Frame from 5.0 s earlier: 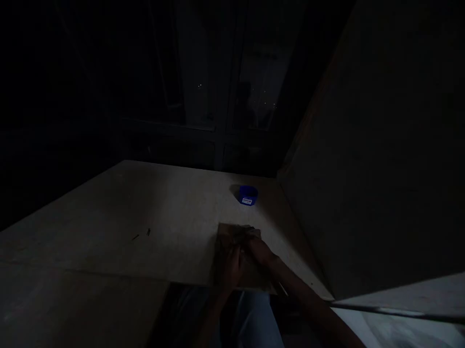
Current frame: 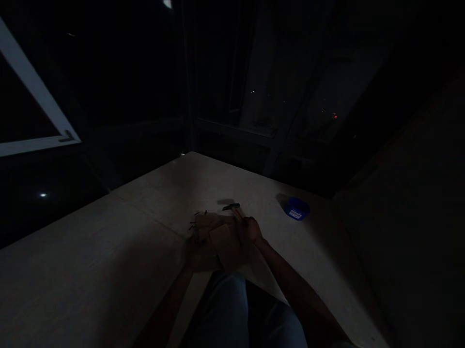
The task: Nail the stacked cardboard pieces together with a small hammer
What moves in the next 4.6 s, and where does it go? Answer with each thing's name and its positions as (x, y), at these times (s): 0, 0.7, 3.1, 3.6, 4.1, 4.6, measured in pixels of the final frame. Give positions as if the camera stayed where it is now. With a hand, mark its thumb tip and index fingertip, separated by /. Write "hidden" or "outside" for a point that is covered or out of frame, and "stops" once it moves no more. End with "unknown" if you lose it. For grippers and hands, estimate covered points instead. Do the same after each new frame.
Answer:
small wooden-handled hammer: (240, 216) (226, 208) (231, 211) stops
stack of brown cardboard pieces: (217, 242) (218, 245) (217, 244) (218, 243) (285, 262) (290, 261)
right hand: (243, 221)/(242, 223) (230, 213)/(227, 211) (228, 233)/(230, 236) (237, 232)/(238, 231) (307, 261)/(302, 261) (308, 266)/(312, 256)

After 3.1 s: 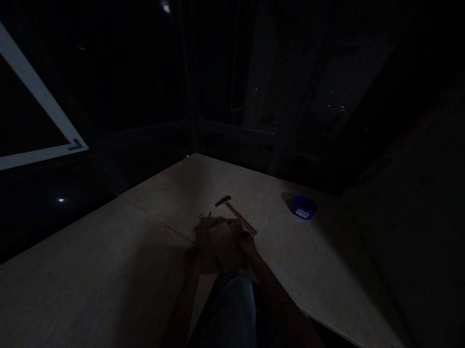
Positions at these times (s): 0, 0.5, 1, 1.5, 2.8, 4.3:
stack of brown cardboard pieces: (221, 246) (222, 245) (292, 263) (297, 263) (293, 263) (293, 266)
left hand: (202, 248)/(203, 254) (201, 250)/(198, 244) unknown
right hand: (232, 235)/(235, 237) (241, 233)/(242, 232) (315, 263)/(310, 263) (317, 267)/(321, 257) (307, 277)/(303, 260) (303, 254)/(299, 248)

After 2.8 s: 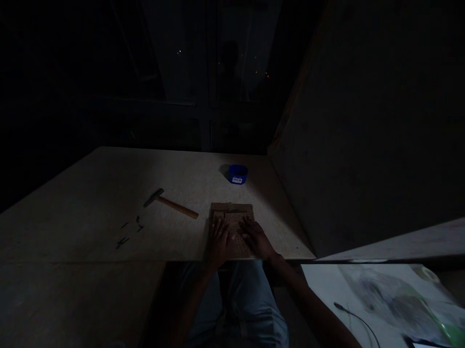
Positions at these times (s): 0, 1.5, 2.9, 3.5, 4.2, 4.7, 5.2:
small wooden-handled hammer: (173, 205) (173, 205) (174, 207) (173, 205) (242, 214) (253, 229) (254, 236)
small dark nail: (124, 242) (124, 242) hidden hidden (194, 214) (233, 208) (234, 214)
right hand: (244, 235)/(240, 223) (239, 219)/(236, 215) (180, 217)/(181, 209) (176, 213)/(178, 212) (231, 217)/(235, 225) (246, 224)/(244, 220) (247, 227)/(245, 221)

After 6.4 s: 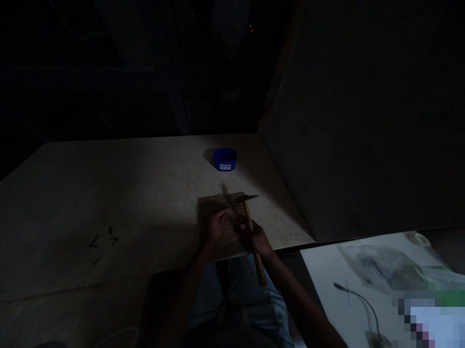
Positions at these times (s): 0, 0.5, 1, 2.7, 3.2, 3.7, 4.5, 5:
small wooden-handled hammer: (252, 230) (254, 229) (244, 229) (256, 238) (246, 250) (253, 248) (250, 235) hidden
small dark nail: (97, 260) (97, 260) (97, 260) (97, 260) (100, 262) (171, 219) (228, 207) (227, 208)
left hand: (229, 212)/(232, 210) (230, 213)/(229, 206) (229, 214)/(227, 205) (159, 229)/(155, 222) (93, 267)/(99, 264) (167, 224)/(170, 218) (225, 211)/(230, 208) (226, 211)/(230, 207)
right hand: (241, 225)/(239, 220) (243, 223)/(241, 225) (241, 229)/(238, 233) (254, 235)/(252, 240) (242, 252)/(241, 251) (251, 243)/(247, 244) (244, 229)/(242, 230) unknown

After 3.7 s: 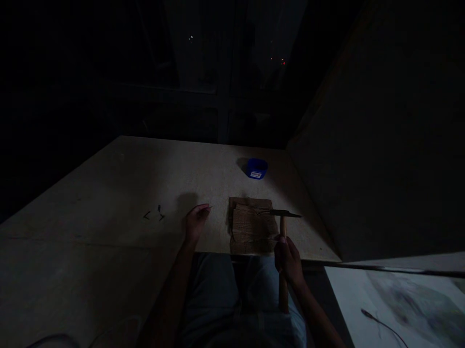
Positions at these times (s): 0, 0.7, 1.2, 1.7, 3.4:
small wooden-handled hammer: (283, 244) (277, 235) hidden hidden (280, 224)
small dark nail: (210, 207) (257, 208) (256, 208) (255, 208) hidden
left hand: (208, 209)/(208, 207) (253, 212)/(257, 210) stops
right hand: (283, 237)/(276, 241) (273, 228)/(268, 231) unknown

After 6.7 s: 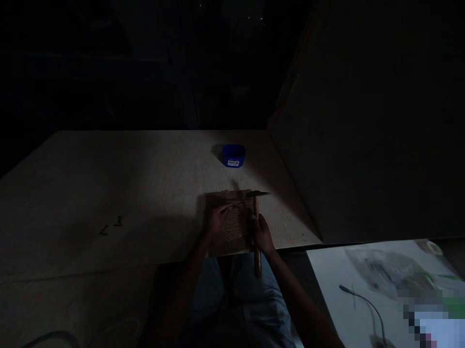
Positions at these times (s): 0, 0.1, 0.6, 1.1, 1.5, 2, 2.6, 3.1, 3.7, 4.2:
small wooden-handled hammer: (256, 222) (257, 222) (255, 218) (251, 219) (249, 220) (249, 219) (257, 220) (262, 227) (257, 227) (247, 236)
left hand: (230, 207)/(234, 206) (230, 208)/(234, 206) (230, 210)/(231, 201) (230, 210)/(232, 204) (230, 210)/(232, 205) (231, 209)/(232, 206) (232, 209)/(234, 204) (234, 209)/(237, 206) (229, 211)/(230, 203) (99, 240)/(94, 238)
right hand: (253, 215)/(248, 218) (253, 215)/(248, 218) (251, 219)/(246, 221) (247, 221)/(243, 224) (245, 221)/(243, 227) (245, 224)/(243, 227) (253, 219)/(252, 228) (256, 222)/(255, 231) (252, 224)/(252, 232) (240, 241)/(242, 242)

